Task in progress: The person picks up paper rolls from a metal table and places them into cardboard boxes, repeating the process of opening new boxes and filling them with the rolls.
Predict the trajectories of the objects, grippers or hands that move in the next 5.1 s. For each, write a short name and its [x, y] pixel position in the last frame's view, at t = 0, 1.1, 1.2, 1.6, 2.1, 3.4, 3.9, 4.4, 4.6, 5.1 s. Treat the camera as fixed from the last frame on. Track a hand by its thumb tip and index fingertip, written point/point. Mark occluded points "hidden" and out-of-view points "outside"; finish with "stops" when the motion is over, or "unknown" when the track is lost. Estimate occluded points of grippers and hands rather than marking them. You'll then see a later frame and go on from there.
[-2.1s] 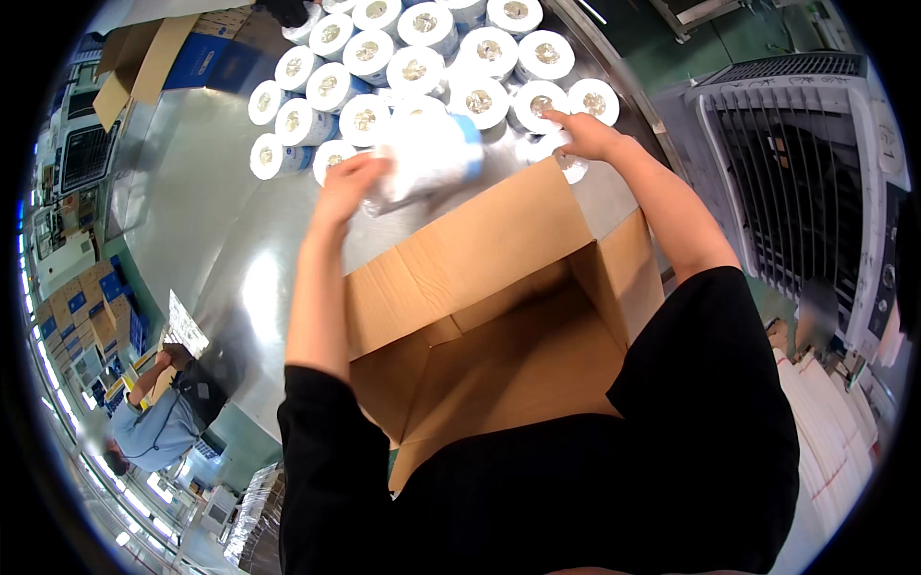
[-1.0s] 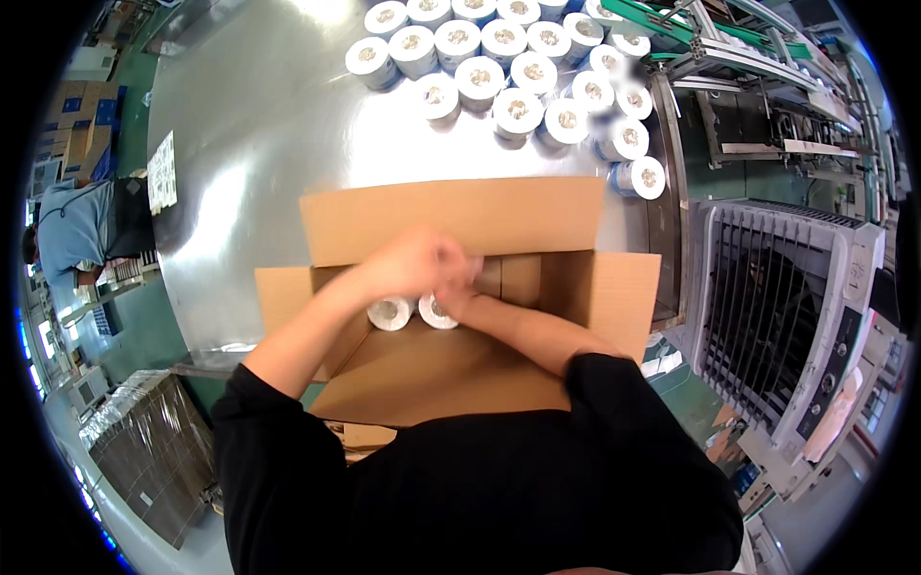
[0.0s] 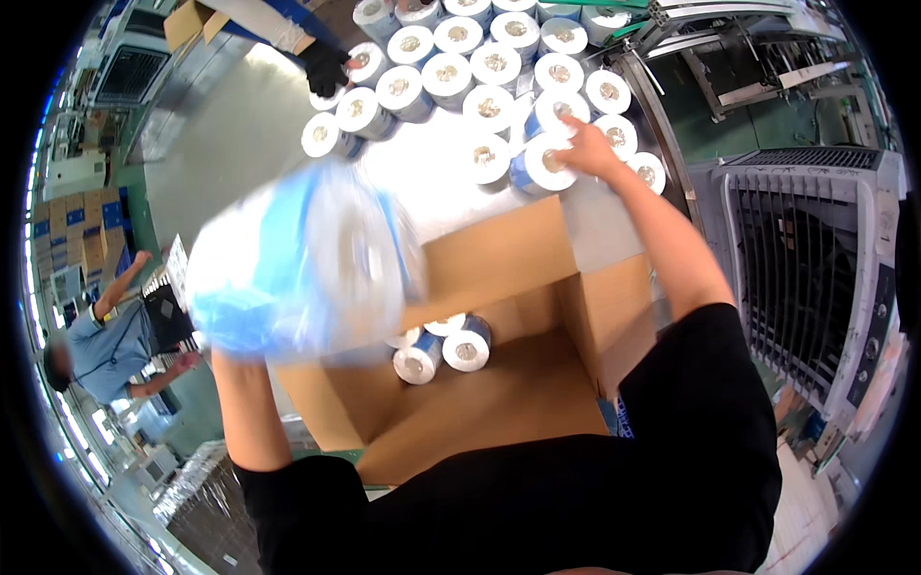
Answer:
pair of wrapped paper rolls: [305, 266] [470, 342] [470, 342] [470, 342] [470, 342] [470, 342] [470, 342] hidden hidden hidden
pair of wrapped paper rolls: [551, 141] [514, 328] [514, 328] [514, 328] [514, 328] [514, 328] [514, 328] [514, 328] hidden hidden
pair of wrapped paper rolls: [488, 134] [488, 134] [477, 138] [474, 146] [263, 330] [359, 383] stops
pair of wrapped paper rolls: [629, 155] [629, 155] [629, 155] [600, 181] [587, 177] [403, 370] stops
pair of wrapped paper rolls: hidden [338, 134] [338, 134] [338, 134] [338, 134] [321, 145] [322, 157] [468, 417] [455, 355] [444, 356]
pair of wrapped paper rolls: hidden hidden hidden hidden hidden [498, 119] [533, 123] [635, 135] [490, 379] [502, 345]
left hand: [270, 260]/[285, 244] [465, 205]/[476, 181] [461, 177]/[480, 151] [476, 156]/[484, 142] [247, 308]/[245, 279] [335, 139]/[309, 130] [311, 148]/[296, 156] [403, 399]/[409, 366] [469, 370]/[461, 356] [449, 257]/[449, 244]
right hand: [553, 157]/[560, 119] [569, 240]/[572, 238] [617, 183]/[632, 182] [617, 203]/[635, 207] [586, 199]/[585, 157] [501, 193]/[507, 166] [545, 141]/[529, 105] [660, 213]/[685, 137] [575, 410]/[534, 377] [537, 287]/[537, 275]

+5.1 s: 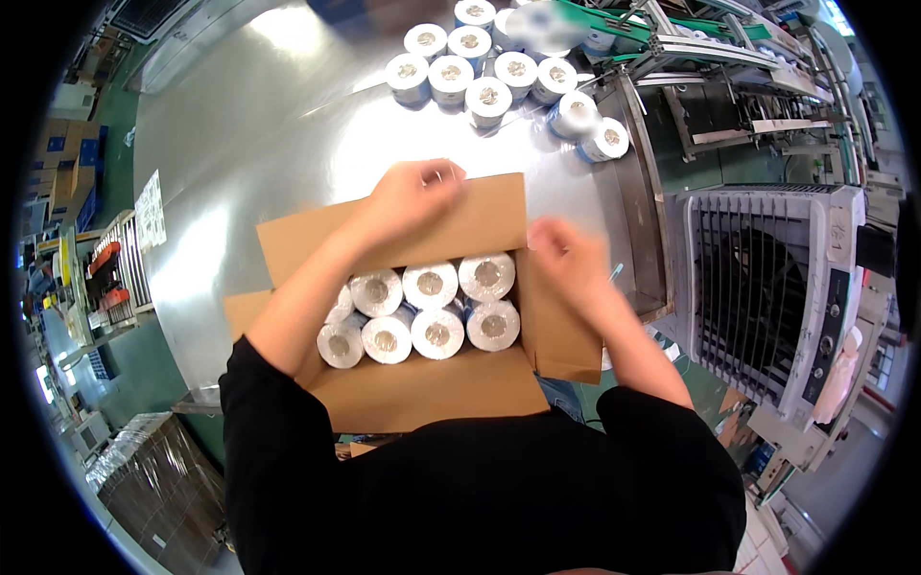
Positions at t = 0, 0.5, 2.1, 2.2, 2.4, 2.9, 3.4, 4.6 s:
brown and blue cardboard box: [417, 305] [417, 305] [417, 305] [417, 305] [417, 305] [417, 305] [417, 305] [399, 282]
pair of wrapped paper rolls: [469, 93] [467, 91] [310, 341] stops
pair of wrapped paper rolls: [589, 129] [585, 130] [367, 331] [361, 335] stops
pair of wrapped paper rolls: hidden hidden [411, 59] [411, 59] [411, 59] [402, 83] [369, 338] [422, 316]
pair of wrapped paper rolls: hidden hidden [557, 88] [557, 88] [557, 88] [548, 91] [564, 100] [489, 307]
left hand: [458, 197]/[457, 188] [482, 104]/[465, 85] [307, 275]/[314, 254] [310, 240]/[316, 217] [375, 84]/[396, 71] [395, 94]/[399, 80] [344, 281]/[358, 262] [304, 376]/[297, 363]
right hand: [533, 238]/[534, 229] [603, 150]/[620, 155] [389, 350]/[373, 307] [392, 348]/[374, 307] [553, 115]/[566, 110] [534, 98]/[567, 88] [571, 117]/[590, 98] [497, 273]/[520, 282]

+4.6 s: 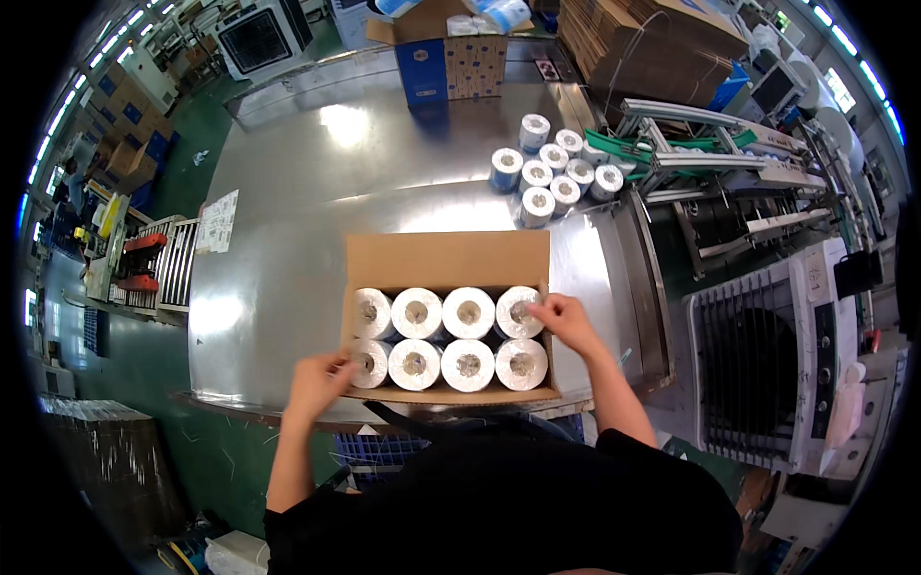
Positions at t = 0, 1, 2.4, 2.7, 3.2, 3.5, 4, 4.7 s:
brown and blue cardboard box: [449, 323] [389, 317] [203, 239] stops
brown and blue cardboard box: hidden hidden outside outside outside outside [508, 432] [537, 360]
left hand: [353, 369]/[348, 361] [473, 361]/[442, 316] [289, 549]/[267, 552] [299, 547]/[283, 549] outside outside [371, 571]/[386, 562] [398, 313]/[385, 278]
right hand: [530, 309]/[545, 322] [468, 344]/[469, 333] [506, 413]/[510, 405] [504, 417]/[507, 407] [499, 399]/[498, 393] [482, 380]/[470, 349] [624, 293]/[639, 266] [630, 350]/[633, 324]

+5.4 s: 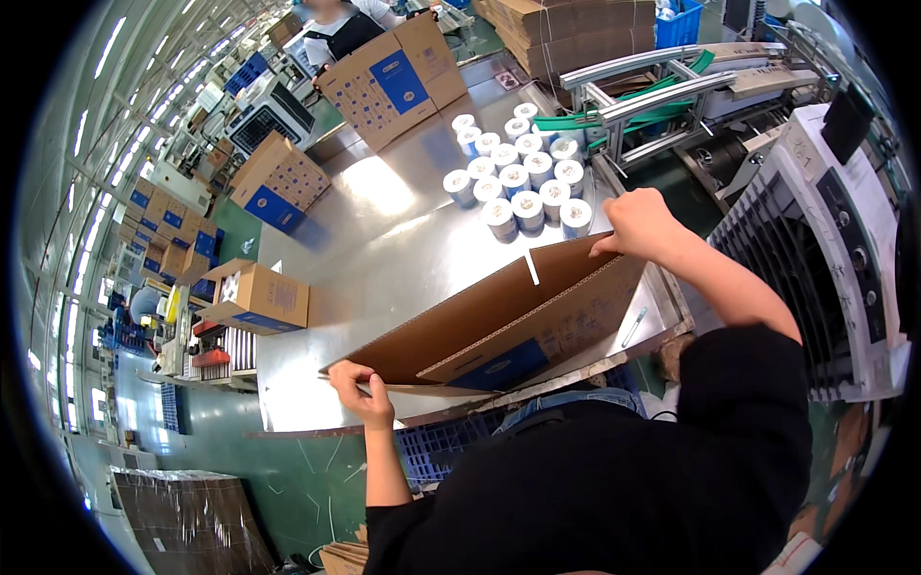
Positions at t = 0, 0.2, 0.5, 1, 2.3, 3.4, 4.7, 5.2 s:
brown and blue cardboard box: [497, 323] [500, 329] [495, 347] [468, 300] [486, 320] [511, 339] [497, 363] [497, 363]
pair of wrapped paper rolls: hidden hidden hidden hidden hidden [490, 225] [502, 233] [499, 247]
left hand: [375, 375]/[370, 379] [377, 363]/[376, 382] [464, 383]/[451, 383] [434, 332]/[423, 345] [382, 342]/[400, 338] [392, 347]/[388, 353] [510, 251]/[499, 233] [499, 241]/[489, 237]
right hand: [598, 248]/[626, 229] [607, 275]/[638, 256] [542, 348]/[577, 339] [531, 231]/[532, 244] [443, 332]/[446, 286] [628, 286]/[635, 275] [596, 241]/[594, 215] [589, 233]/[582, 211]

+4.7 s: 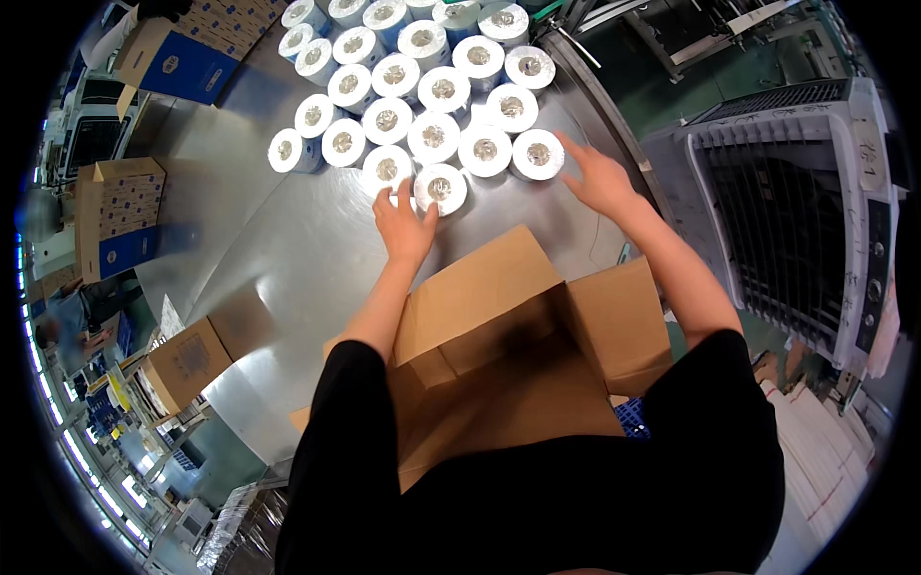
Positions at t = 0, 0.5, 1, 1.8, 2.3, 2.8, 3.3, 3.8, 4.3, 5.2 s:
pair of wrapped paper rolls: [413, 181] [413, 199] [439, 412] [373, 385] [373, 385] [373, 385] [373, 385] [373, 385] hidden hidden
pair of wrapped paper rolls: [524, 132] [533, 142] [504, 315] [402, 364] [402, 364] [402, 364] [402, 364] [402, 364] [402, 364] hidden
pair of wrapped paper rolls: hidden hidden hidden [318, 182] [352, 172] [469, 386] [456, 329] [436, 359] stops
pair of wrapped paper rolls: hidden hidden hidden [432, 152] [484, 123] [511, 97] [496, 359] [484, 333] stops
pair of wrapped paper rolls: hidden hidden hidden hidden hidden hidden hidden [378, 200] [424, 158] [343, 425]
pair of wrapped paper rolls: hidden hidden hidden hidden hidden hidden hidden [406, 147] [459, 106] [385, 451]
left hand: [434, 208]/[408, 183] [413, 197]/[394, 188] [399, 420]/[392, 405] [347, 202]/[334, 180] [361, 168]/[344, 164] [428, 381]/[435, 374] [459, 340]/[462, 327] [419, 280]/[421, 273] [437, 179]/[439, 151] [355, 437]/[352, 417]
right hand: [569, 179]/[560, 138] [548, 155]/[531, 119] [598, 354]/[556, 307] [424, 190]/[420, 171] [497, 144]/[488, 96] [546, 128]/[542, 67] [519, 375]/[493, 342] [451, 298]/[450, 287] [472, 126]/[459, 83] [465, 450]/[404, 416]

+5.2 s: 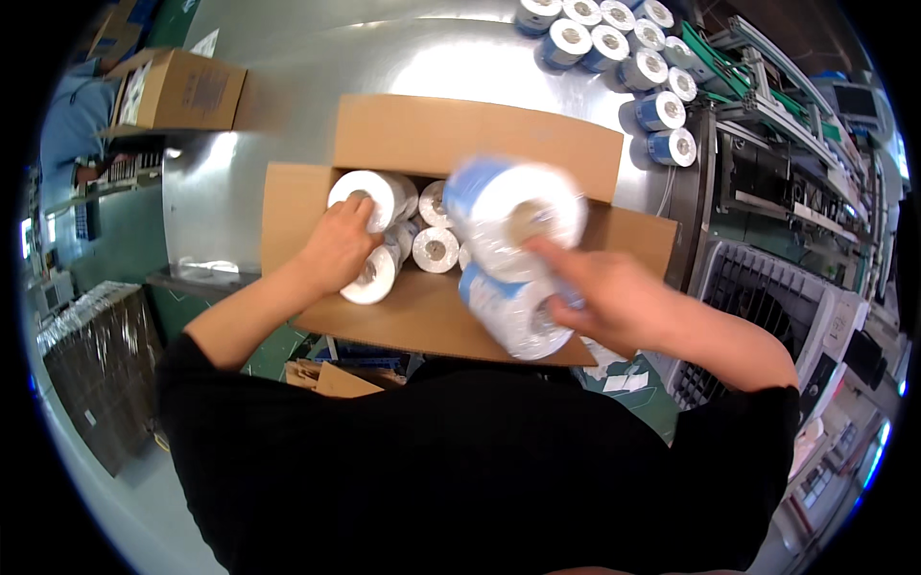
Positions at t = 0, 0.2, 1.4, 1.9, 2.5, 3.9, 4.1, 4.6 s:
pair of wrapped paper rolls: [368, 237] [373, 230] hidden hidden [391, 213] stops
pair of wrapped paper rolls: [515, 256] [455, 249] [464, 231] stops
pair of wrapped paper rolls: hidden hidden [546, 24] [497, 85] [489, 238] [533, 237] stops
pair of wrapped paper rolls: [666, 129] [666, 129] [666, 129] [659, 147] [564, 279] [584, 248] stops
pair of wrapped paper rolls: hidden hidden hidden hidden hidden [584, 75] [575, 59] [354, 242]
pair of wrapped paper rolls: hidden hidden hidden hidden hidden [638, 120] [638, 167] [639, 162]
left hand: [362, 260]/[378, 238] [370, 247]/[379, 234] [547, 40]/[554, 25] [472, 81]/[479, 64] [488, 254]/[497, 244] [594, 92]/[580, 75] [558, 41]/[551, 35] [313, 216]/[327, 212]
right hand: [564, 306]/[538, 239] [469, 276]/[458, 226] [652, 156]/[676, 166] [653, 149]/[674, 152] [580, 311]/[580, 265] [626, 129]/[646, 118] [632, 177]/[643, 167] [628, 168]/[659, 157]

